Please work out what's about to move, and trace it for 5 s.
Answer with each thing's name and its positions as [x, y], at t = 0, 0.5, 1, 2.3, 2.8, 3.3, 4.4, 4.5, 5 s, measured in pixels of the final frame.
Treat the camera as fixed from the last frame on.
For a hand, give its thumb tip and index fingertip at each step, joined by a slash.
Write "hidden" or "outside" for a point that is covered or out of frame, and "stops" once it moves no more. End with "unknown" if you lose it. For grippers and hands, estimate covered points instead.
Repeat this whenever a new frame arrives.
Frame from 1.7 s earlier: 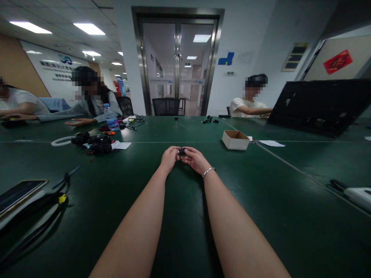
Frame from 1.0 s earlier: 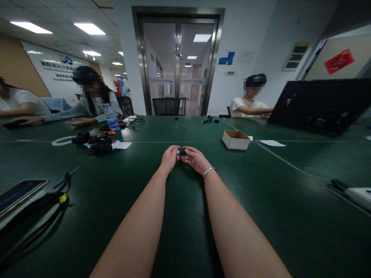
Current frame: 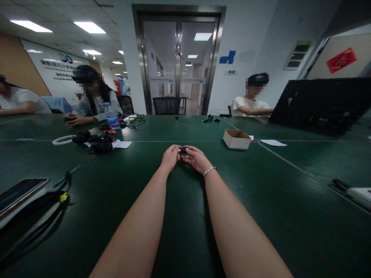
small black connector housing: [183, 151] [184, 150] [180, 152] hidden hidden [218, 166] [183, 152] stops

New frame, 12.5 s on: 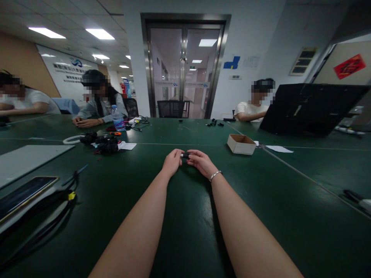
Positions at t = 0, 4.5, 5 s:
left hand: [180, 150]/[184, 153] [187, 161]/[188, 158] [187, 161]/[188, 158]

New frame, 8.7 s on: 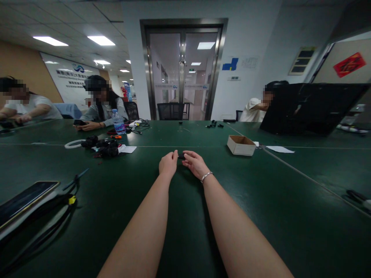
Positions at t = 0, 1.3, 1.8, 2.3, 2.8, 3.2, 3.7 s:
left hand: [177, 151]/[177, 160] [179, 152]/[181, 151] [179, 152]/[181, 151] [179, 154]/[182, 152] stops

